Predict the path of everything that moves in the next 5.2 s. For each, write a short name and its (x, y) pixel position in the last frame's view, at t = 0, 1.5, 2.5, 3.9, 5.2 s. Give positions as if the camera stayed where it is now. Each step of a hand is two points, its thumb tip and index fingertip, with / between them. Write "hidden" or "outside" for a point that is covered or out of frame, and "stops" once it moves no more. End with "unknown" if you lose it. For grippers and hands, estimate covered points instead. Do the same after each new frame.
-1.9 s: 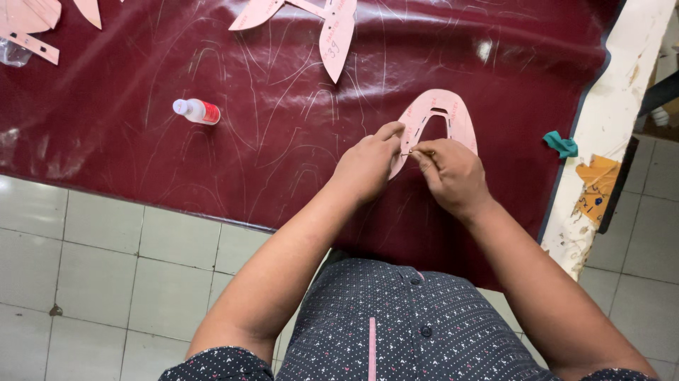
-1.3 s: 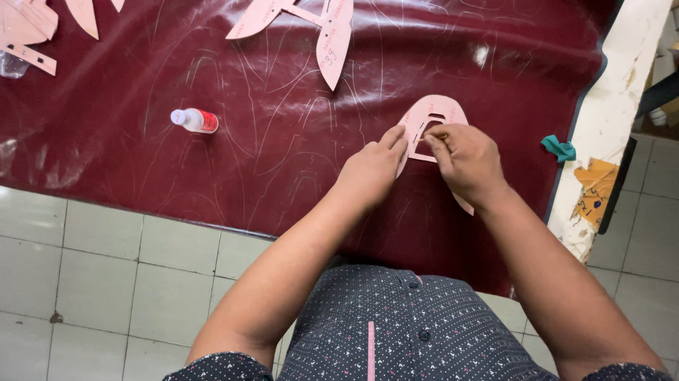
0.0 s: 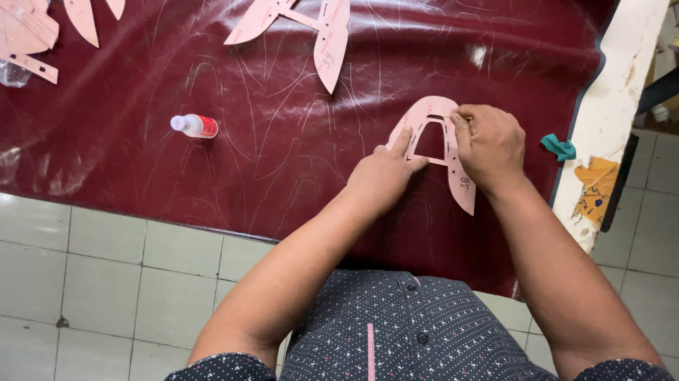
pink A-shaped shoe pattern template marked 38: (431, 158) (432, 156) (426, 154) (338, 174) (339, 180)
thin gold marking pen: (463, 116) (479, 158) (500, 181) (449, 185) (464, 113)
left hand: (402, 173)/(425, 162) (400, 170)/(425, 159) (389, 173)/(413, 157) (303, 192)/(299, 168) (303, 195)/(300, 172)
right hand: (453, 116)/(457, 114) (477, 152)/(477, 153) (520, 168)/(506, 169) (437, 182)/(432, 176) (455, 109)/(448, 104)

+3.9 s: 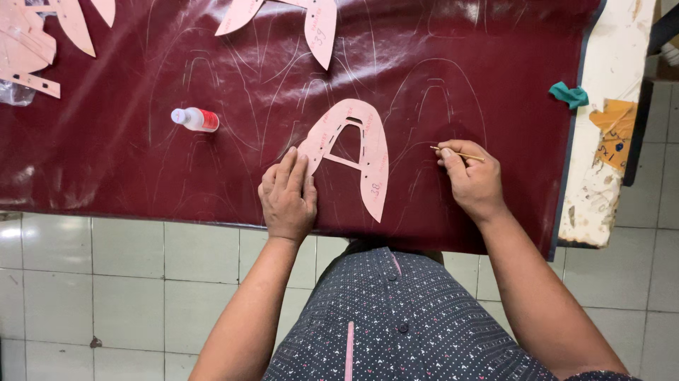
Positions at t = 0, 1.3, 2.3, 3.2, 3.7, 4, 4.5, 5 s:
pink A-shaped shoe pattern template marked 38: (344, 159) (345, 165) (346, 157) (282, 135) (438, 68) (445, 65) stops
thin gold marking pen: (459, 153) (465, 77) (500, 191) hidden hidden (512, 88) (512, 106) (513, 111)
left hand: (310, 181)/(304, 157) (311, 184)/(304, 161) (324, 179)/(300, 146) (289, 168)/(282, 157) (415, 121)/(418, 105) (390, 97)/(395, 71) (385, 91)/(397, 72) (392, 97)/(395, 69)
right hand: (446, 152)/(440, 147) (455, 74)/(447, 71) (498, 195)/(508, 172) (507, 189)/(504, 179) (483, 123)/(477, 116) (502, 99)/(511, 87) (496, 105)/(505, 93) (498, 108)/(505, 94)

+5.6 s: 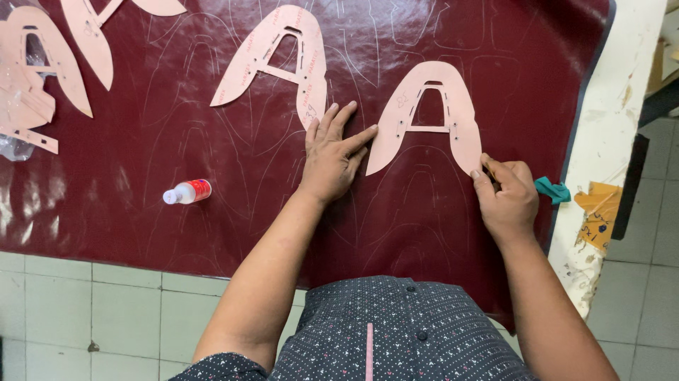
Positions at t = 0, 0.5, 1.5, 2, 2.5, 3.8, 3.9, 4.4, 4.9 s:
pink A-shaped shoe pattern template marked 38: (428, 127) (427, 127) (430, 122) (429, 112) (429, 111) (429, 104) (429, 104) (428, 103) (434, 91)
thin gold marking pen: (491, 177) (490, 175) (488, 168) (444, 208) (487, 162) (489, 154) (488, 154) (488, 154) (438, 196)
left hand: (367, 150)/(377, 131) (373, 158)/(376, 131) (373, 156)/(377, 128) (369, 148)/(372, 122) (366, 146)/(372, 121) (367, 145)/(372, 118) (368, 145)/(373, 117) (365, 138)/(373, 117) (368, 145)/(369, 112)
right hand: (475, 173)/(484, 158) (476, 171)/(483, 160) (476, 174)/(481, 160) (433, 228)/(440, 206) (466, 175)/(478, 148) (470, 171)/(478, 146) (471, 171)/(479, 146) (472, 171)/(480, 148) (425, 222)/(431, 193)

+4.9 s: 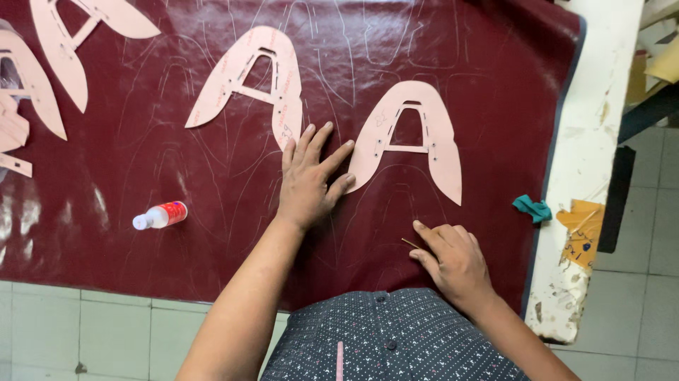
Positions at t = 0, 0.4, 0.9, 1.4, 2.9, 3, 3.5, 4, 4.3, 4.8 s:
pink A-shaped shoe pattern template marked 38: (406, 147) (392, 171) (334, 220) stops
thin gold marking pen: (416, 247) (432, 249) stops
small white bottle with red label: (161, 216) (161, 216) (161, 216) (173, 222) (389, 215) (396, 218) (401, 221) (387, 206) (314, 168) (302, 162)
small teal cloth: (533, 210) (522, 210) (501, 220) (473, 211) (402, 224) (401, 225) (401, 223) (406, 212) (444, 92) (428, 85)
left hand: (353, 179)/(353, 147) (350, 218)/(349, 190) (243, 247)/(201, 254) (194, 210)/(155, 210) (377, 229)/(383, 199) (375, 227)/(380, 198) (374, 230)/(383, 202) (371, 222)/(365, 195) (324, 182)/(299, 161) (323, 181)/(297, 164)
right hand: (412, 255)/(417, 225) (514, 213)/(521, 197) (511, 200)/(520, 197) (485, 207)/(481, 198) (409, 218)/(401, 207) (407, 218)/(397, 206) (404, 215)/(392, 206) (407, 206)/(400, 198) (446, 97)/(446, 90) (436, 86)/(439, 85)

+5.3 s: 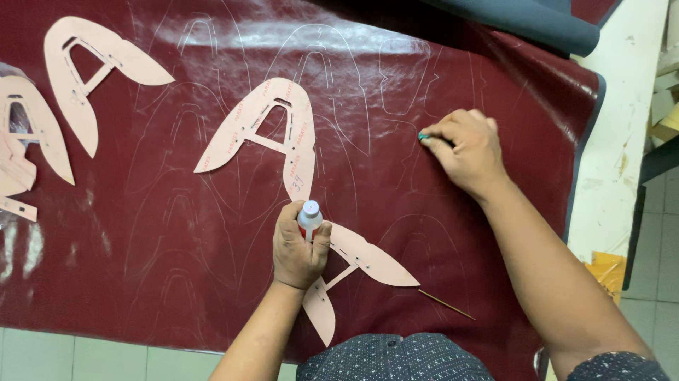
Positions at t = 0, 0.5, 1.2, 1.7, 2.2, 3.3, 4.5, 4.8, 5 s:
small teal cloth: (423, 137) (438, 125) (418, 170) (420, 189) (466, 190) (462, 172) (465, 133) (490, 122) (475, 135)
left hand: (330, 225)/(302, 204) (334, 225)/(305, 202) (338, 224)/(311, 206) (340, 225)/(312, 204) stops
right hand: (433, 134)/(434, 131) (434, 133)/(434, 126) (417, 183)/(416, 178) (419, 197)/(421, 194) (455, 194)/(458, 194) (463, 177)/(465, 173) (474, 136)/(473, 133) (496, 129)/(494, 128) (490, 138)/(493, 140)

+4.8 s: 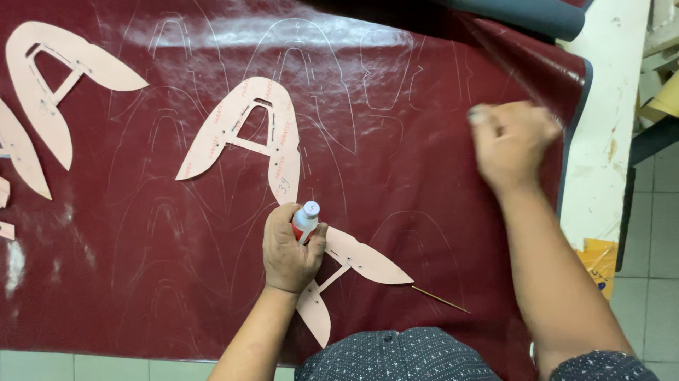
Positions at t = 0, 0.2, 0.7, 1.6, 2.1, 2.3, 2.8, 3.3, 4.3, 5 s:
small teal cloth: (474, 113) (460, 127) (466, 129) (509, 130) (501, 153) (484, 172) (486, 182) (475, 196) (460, 166) (511, 161)
right hand: (481, 120)/(479, 119) (475, 130)/(478, 131) (480, 132)/(480, 131) (504, 145)/(504, 144) (500, 160)/(502, 159) (494, 177)/(495, 174) (491, 191)/(492, 188) (479, 201)/(485, 202) (462, 174)/(464, 169) (506, 165)/(508, 168)

